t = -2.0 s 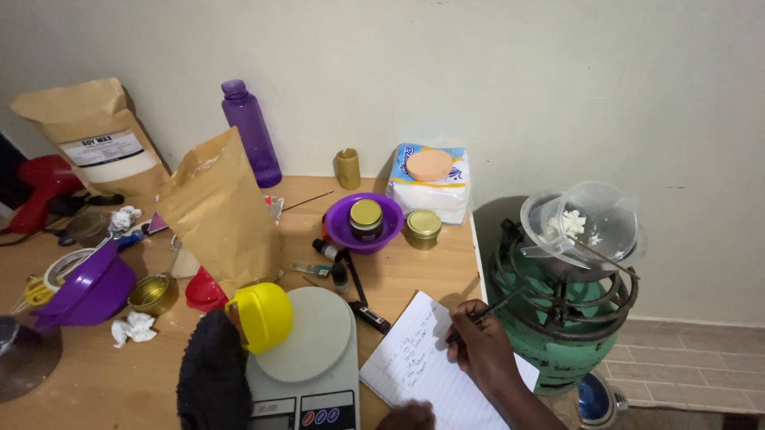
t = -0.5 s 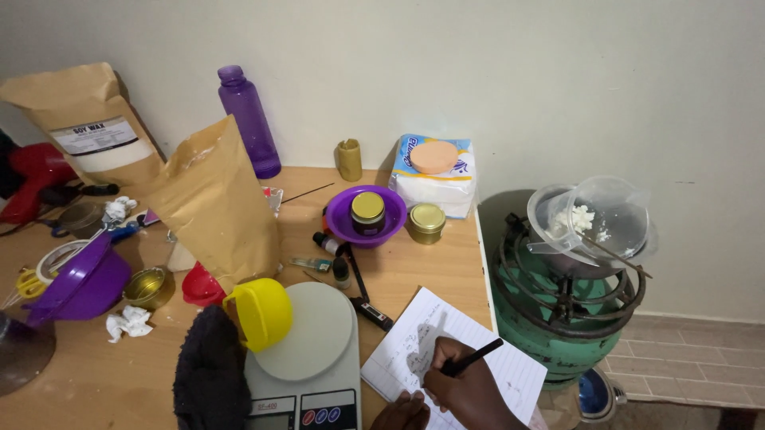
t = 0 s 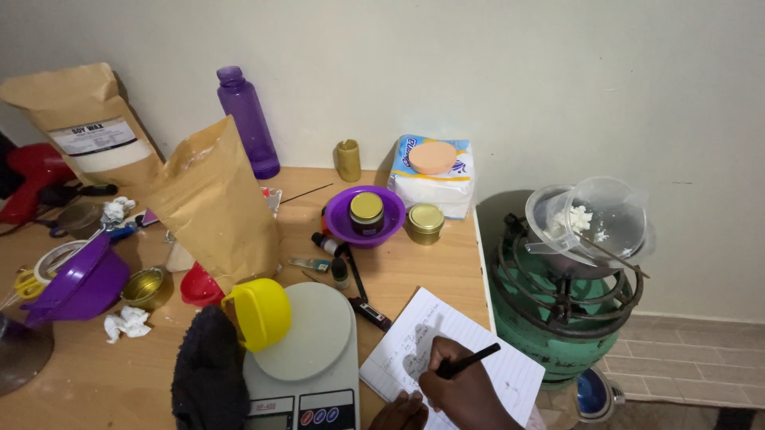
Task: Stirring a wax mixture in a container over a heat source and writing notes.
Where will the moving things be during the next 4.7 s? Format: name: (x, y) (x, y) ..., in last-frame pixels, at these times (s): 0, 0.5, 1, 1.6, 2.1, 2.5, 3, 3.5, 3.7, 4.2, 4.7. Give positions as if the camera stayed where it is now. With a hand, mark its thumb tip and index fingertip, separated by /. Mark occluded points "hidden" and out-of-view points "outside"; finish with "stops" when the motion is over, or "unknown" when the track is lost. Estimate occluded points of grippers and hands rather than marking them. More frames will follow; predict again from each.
black pen: (466, 362) (469, 361) (469, 360) (475, 357) (476, 355) (477, 355) (477, 355) (474, 354) (479, 337) (477, 347) (492, 334)
right hand: (426, 381)/(440, 377) (427, 379)/(441, 378) (427, 377)/(442, 376) (436, 369)/(448, 369) (437, 367)/(449, 368) (436, 366)/(451, 369) (438, 364)/(453, 367) (439, 361)/(454, 362) (445, 353)/(456, 350) (440, 367)/(453, 363) (449, 348)/(463, 348)

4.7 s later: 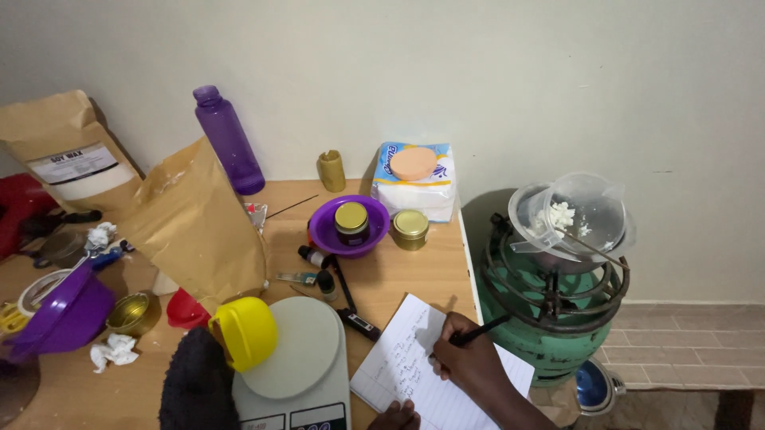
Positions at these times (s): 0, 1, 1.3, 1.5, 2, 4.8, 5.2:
black pen: (476, 333) (466, 336) (466, 334) (470, 333) (471, 334) (462, 315) (456, 304)
left hand: (419, 427)/(416, 416) (417, 422)/(414, 401) (424, 426)/(418, 412) (428, 429)/(421, 415) outside/(420, 415) (417, 408)/(426, 411) (442, 404)/(433, 384)
right hand: (435, 350)/(448, 349) (432, 355)/(444, 354) (435, 353)/(447, 353) (433, 350)/(447, 351) (433, 348)/(448, 352) (423, 324)/(440, 333) (417, 305)/(433, 319)

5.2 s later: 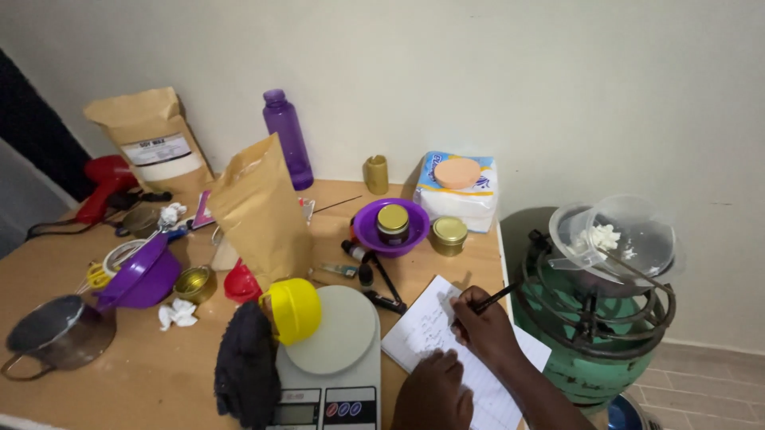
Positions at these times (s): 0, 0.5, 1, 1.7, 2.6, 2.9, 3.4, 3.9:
black pen: (490, 301) (488, 311) (476, 284) (496, 292) (509, 297) (490, 303) (466, 288) (416, 305)
lined notebook: (463, 356) (462, 354) (461, 351) (460, 348) (465, 349) (467, 341) (464, 336) (453, 329)
left hand: (468, 394)/(461, 374) (459, 369)/(465, 356) (456, 367)/(462, 355) (485, 403)/(491, 397) (498, 417)/(508, 408) (491, 391)/(497, 384) (496, 396)/(469, 360) (435, 370)/(426, 347)
right hand: (452, 299)/(466, 313) (452, 305)/(452, 306) (447, 307)/(458, 310) (462, 297)/(470, 308) (480, 293)/(479, 306) (473, 306)/(473, 305) (458, 307)/(457, 305) (415, 322)/(421, 309)

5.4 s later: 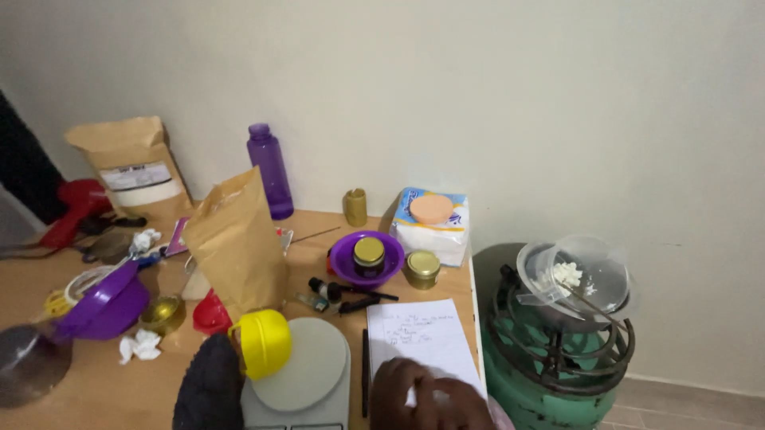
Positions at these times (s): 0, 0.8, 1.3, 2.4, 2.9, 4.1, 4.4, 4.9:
clear plastic measuring jug: (583, 274) (583, 274) (567, 243) (582, 250) stops
wooden stirring stick: (593, 308) (593, 308) (589, 281) (595, 276) (597, 276) (614, 252) (610, 265) (607, 263)
left hand: (422, 370)/(431, 384) (525, 290)/(494, 263) (533, 292)/(521, 284) (557, 287)/(546, 282) (556, 292)/(552, 291) stops
right hand: (410, 369)/(423, 369) (604, 325)/(582, 336) (588, 281)/(586, 277) (607, 273)/(594, 275) (602, 273)/(603, 278) (625, 251)/(620, 255) (620, 252)/(611, 262) (617, 260)/(615, 264)

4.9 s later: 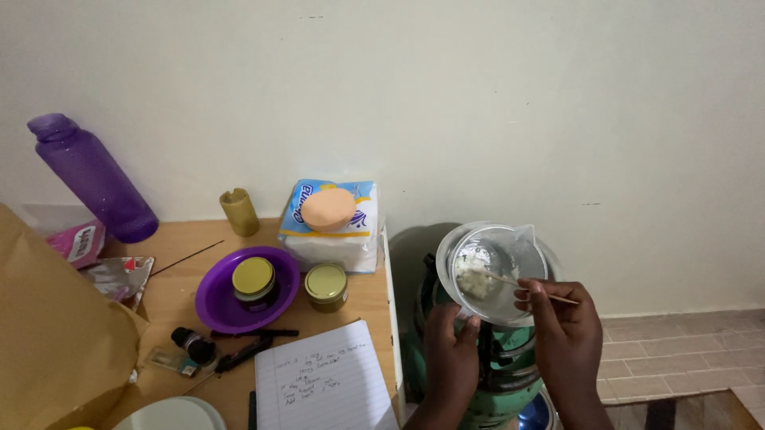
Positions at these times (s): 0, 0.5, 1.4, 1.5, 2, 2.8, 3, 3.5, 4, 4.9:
wooden stirring stick: (526, 288) (518, 298) (512, 291) (511, 289) (529, 278) (527, 282) (524, 287) (528, 301) (538, 277) (513, 290)
right hand: (537, 286)/(536, 291) (526, 288)/(522, 295) (501, 286)/(500, 290) (502, 283)/(501, 287) (541, 271)/(540, 275) (529, 276)/(525, 279) (529, 284)/(525, 289) (536, 294)/(528, 303) (566, 265)/(547, 266) (534, 303)/(520, 290)

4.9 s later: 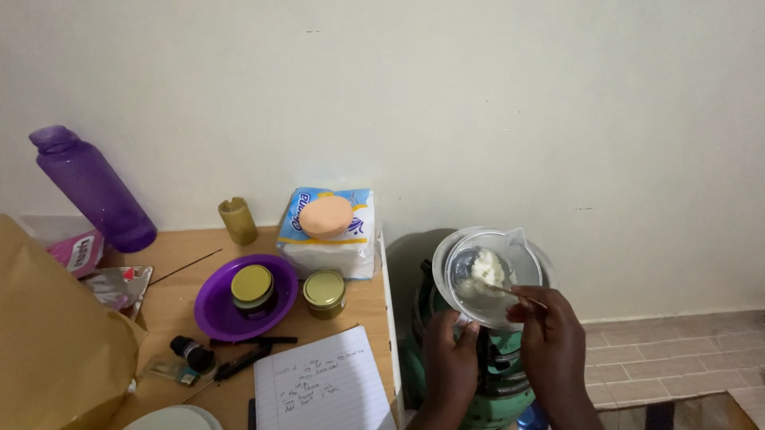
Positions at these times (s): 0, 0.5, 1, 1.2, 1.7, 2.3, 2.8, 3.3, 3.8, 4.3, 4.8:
wooden stirring stick: (507, 293) (528, 282) (517, 283) (514, 285) (516, 300) (524, 294) (523, 309) (527, 318) (528, 298) (498, 316) (487, 312)
right hand: (528, 305)/(514, 293) (538, 282)/(535, 285) (533, 284)/(527, 285) (525, 285)/(519, 288) (524, 291)/(519, 298) (537, 289)/(533, 297) (537, 300)/(531, 310) (540, 310)/(529, 318) (543, 288)/(526, 293) (497, 313)/(492, 316) (483, 325)/(478, 319)

